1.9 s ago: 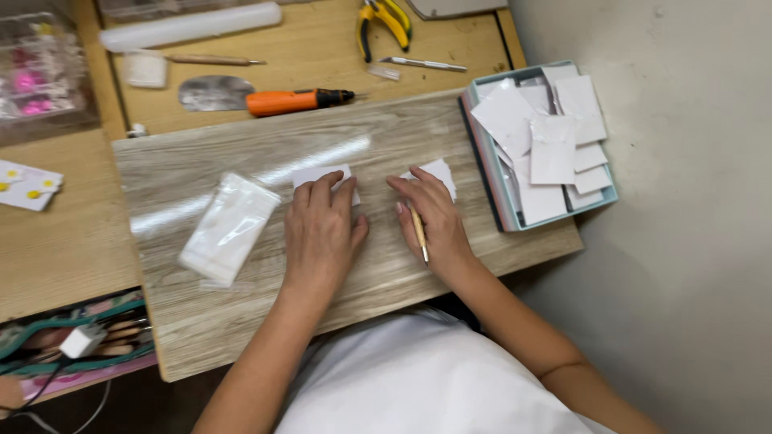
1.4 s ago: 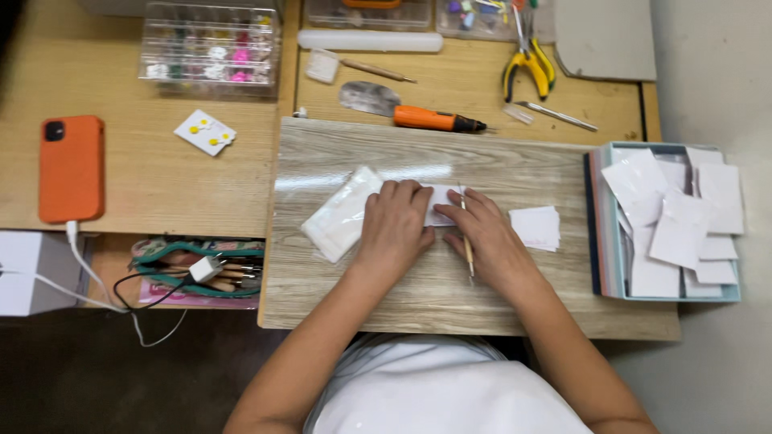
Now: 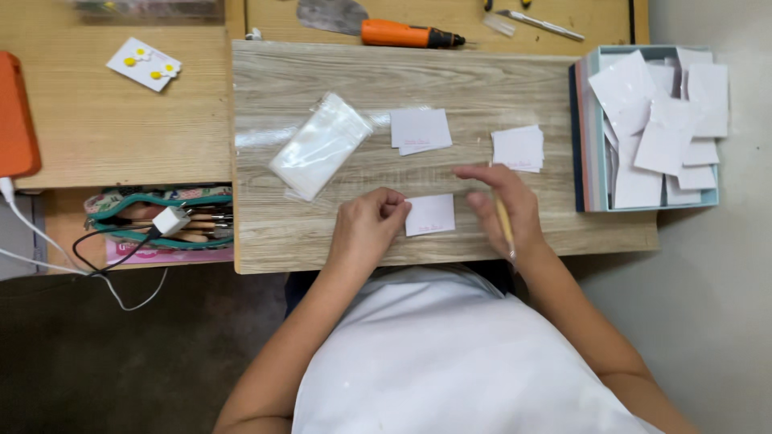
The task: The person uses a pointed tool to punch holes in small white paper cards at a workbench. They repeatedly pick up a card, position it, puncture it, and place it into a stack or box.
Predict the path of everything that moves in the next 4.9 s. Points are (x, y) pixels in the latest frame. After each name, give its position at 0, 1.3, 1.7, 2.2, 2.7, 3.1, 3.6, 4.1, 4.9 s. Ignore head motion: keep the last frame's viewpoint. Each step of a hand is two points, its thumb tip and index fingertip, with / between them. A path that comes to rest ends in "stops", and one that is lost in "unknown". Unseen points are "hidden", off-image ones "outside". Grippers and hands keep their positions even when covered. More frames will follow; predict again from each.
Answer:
wooden-handled pointed tool: (504, 222) (478, 178) (472, 180) (472, 181) (468, 186) (463, 190) (461, 193) (465, 189) (523, 204)
white card with pink lettering: (429, 213) (429, 214) (429, 213) (428, 214) (428, 213) (427, 213) (428, 214) (428, 214) (422, 184)
left hand: (403, 206)/(403, 206) (408, 199)/(402, 207) (408, 199)/(402, 208) (408, 199)/(402, 207) (408, 199)/(402, 207) (408, 199)/(401, 207) (408, 199)/(402, 207) (408, 200)/(402, 208) (388, 193)/(388, 187)
right hand: (472, 194)/(461, 172) (446, 184)/(433, 197) (441, 185)/(431, 201) (440, 186)/(430, 201) (436, 190)/(426, 203) (430, 193)/(423, 203) (428, 194)/(424, 207) (432, 193)/(426, 204) (490, 188)/(475, 188)

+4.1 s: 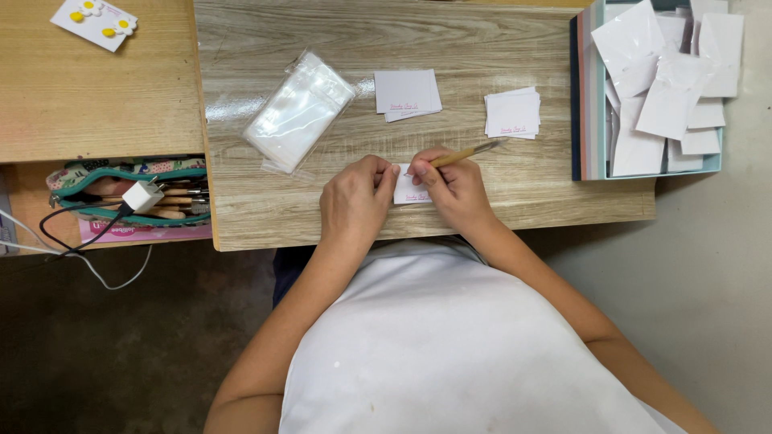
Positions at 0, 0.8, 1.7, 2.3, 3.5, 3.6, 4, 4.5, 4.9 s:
wooden-handled pointed tool: (452, 157) (513, 171) (465, 194) (515, 147) (481, 130) (472, 136) (465, 142) (459, 148) (452, 155)
white card with pink lettering: (414, 184) (406, 151) (417, 178) (423, 166) (423, 167) (423, 168) (419, 168) stops
left hand: (393, 169)/(386, 177) (370, 162)/(370, 155) (388, 163)/(386, 160) (399, 177)/(390, 183) (399, 171)/(391, 179) stops
right hand: (417, 161)/(411, 173) (478, 154)/(462, 154) (428, 168)/(416, 152) (495, 125)/(491, 102) (454, 132)/(436, 155) (441, 139)/(428, 162) (432, 144)/(422, 164) (426, 151)/(418, 169) (420, 157)/(416, 173)

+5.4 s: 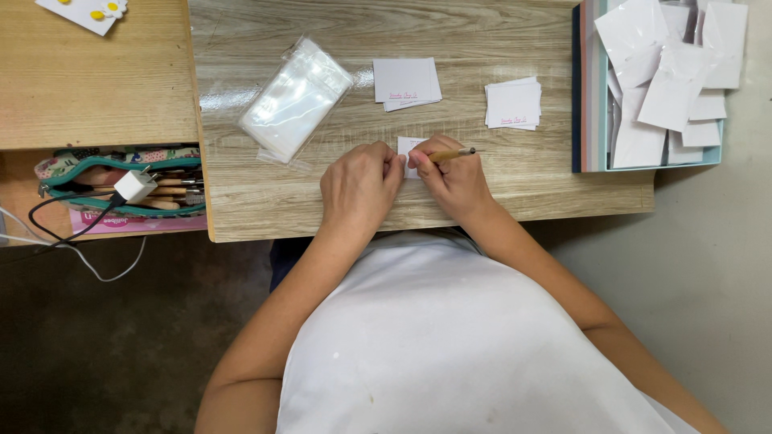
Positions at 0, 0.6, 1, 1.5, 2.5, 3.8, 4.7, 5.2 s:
wooden-handled pointed tool: (444, 154) (470, 143) (468, 146) (466, 145) (451, 156) (481, 167) (467, 175) (486, 177)
white card with pink lettering: (414, 158) (417, 157) (417, 157) (416, 158) (413, 158) (417, 141) (415, 147) (434, 152)
left hand: (397, 159)/(388, 171) (398, 160)/(388, 170) (402, 162)/(389, 172) (401, 158)/(388, 173) (402, 159)/(388, 172) (386, 150)/(388, 145) (385, 147)/(388, 144) (414, 183)/(411, 123)
right hand: (413, 152)/(412, 166) (439, 140)/(425, 159) (439, 143)/(425, 160) (436, 145)/(424, 163) (420, 156)/(417, 171) (450, 151)/(448, 124) (425, 172)/(441, 114) (445, 172)/(457, 121)

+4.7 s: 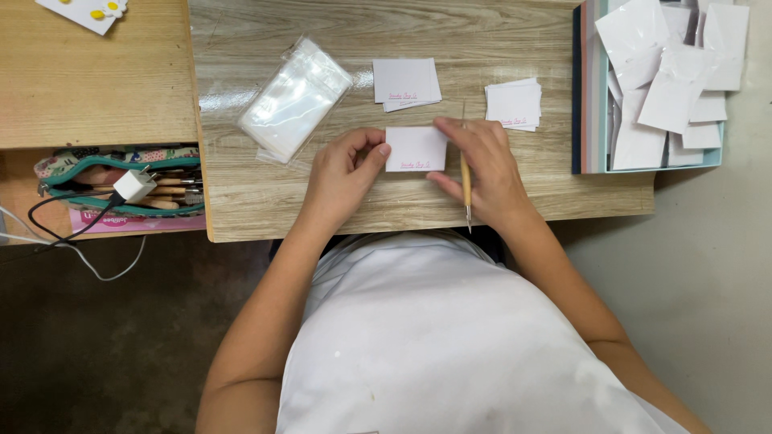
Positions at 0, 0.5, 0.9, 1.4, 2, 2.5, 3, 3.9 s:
wooden-handled pointed tool: (466, 177) (484, 179) (519, 172) (529, 137) (468, 118) (435, 110) (433, 102) (456, 170)
white card with pink lettering: (415, 148) (434, 154) (476, 141) (502, 108) (516, 104) stops
white card with pink lettering: (404, 80) (404, 80) (404, 80) (404, 80) (404, 80) (398, 78) (400, 73) (408, 149)
left hand: (385, 149)/(387, 145) (413, 184)/(410, 124) (457, 161)/(465, 113) (496, 128)/(501, 80) (415, 109)/(410, 54) (379, 103)/(375, 50) (379, 99)/(377, 46) (382, 150)/(380, 152)
right hand: (424, 173)/(440, 116) (444, 173)/(456, 123) (495, 156)/(502, 117) (527, 122)/(525, 99) (453, 113)/(451, 74) (417, 103)/(414, 72) (411, 104)/(407, 61) (414, 171)/(419, 123)

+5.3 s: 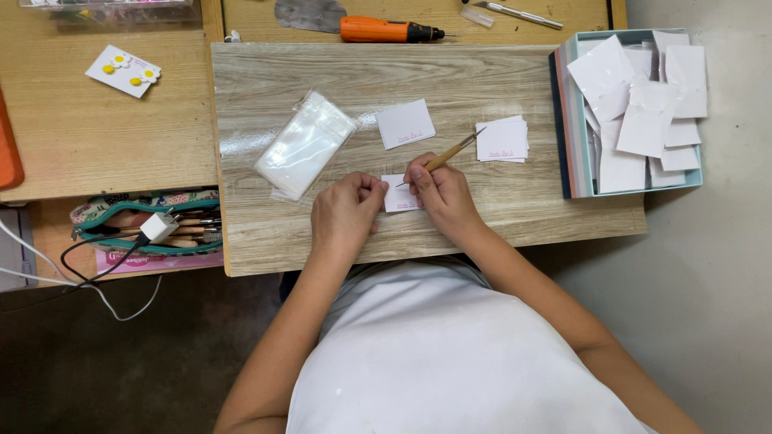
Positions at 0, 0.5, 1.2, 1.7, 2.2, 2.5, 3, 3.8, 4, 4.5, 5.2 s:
wooden-handled pointed tool: (442, 158) (435, 159) (431, 165) (428, 169) (426, 173) (466, 171) (464, 198) (459, 208) (493, 178) (479, 153) (463, 154)
white card with pink lettering: (402, 193) (402, 193) (400, 193) (399, 194) (400, 194) (404, 186) (404, 182) (416, 211) (420, 201) (419, 189) (418, 188)
left hand: (380, 186)/(379, 192) (380, 186)/(379, 194) (382, 186)/(378, 196) (382, 185)/(378, 196) (382, 186)/(378, 197) (378, 182)/(377, 189) (374, 181)/(374, 183) (410, 198)/(404, 194) (406, 196)/(398, 196) (404, 191)/(395, 188) (397, 182)/(395, 192)
right hand: (414, 165)/(405, 181) (408, 166)/(401, 182) (398, 175)/(397, 185) (397, 176)/(396, 185) (394, 179)/(395, 181) (432, 162)/(421, 160) (432, 185)/(431, 160) (427, 190)/(419, 176) (475, 154)/(476, 124) (450, 151)/(430, 156) (439, 159)/(425, 175)

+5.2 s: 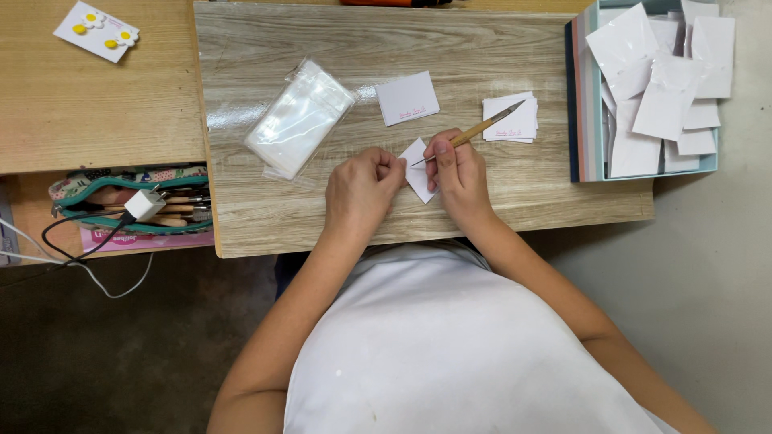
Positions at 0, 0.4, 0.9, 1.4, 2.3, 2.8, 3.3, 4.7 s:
wooden-handled pointed tool: (468, 134) (465, 135) (461, 139) (457, 139) (464, 138) (472, 181) (482, 183) (475, 192)
white card with pink lettering: (420, 170) (421, 169) (419, 170) (419, 172) (420, 171) (414, 193) (409, 182) (408, 182)
left hand: (397, 162)/(395, 173) (400, 161)/(397, 172) (400, 162)/(398, 173) (399, 164)/(396, 174) (399, 165)/(397, 174) (410, 168)/(403, 168) (409, 142)/(407, 167) (420, 177)/(418, 168)
right hand: (442, 139)/(427, 156) (440, 139)/(424, 157) (432, 144)/(420, 161) (430, 144)/(418, 163) (439, 141)/(424, 161) (428, 169)/(430, 156) (438, 176)/(454, 170) (435, 182)/(451, 179)

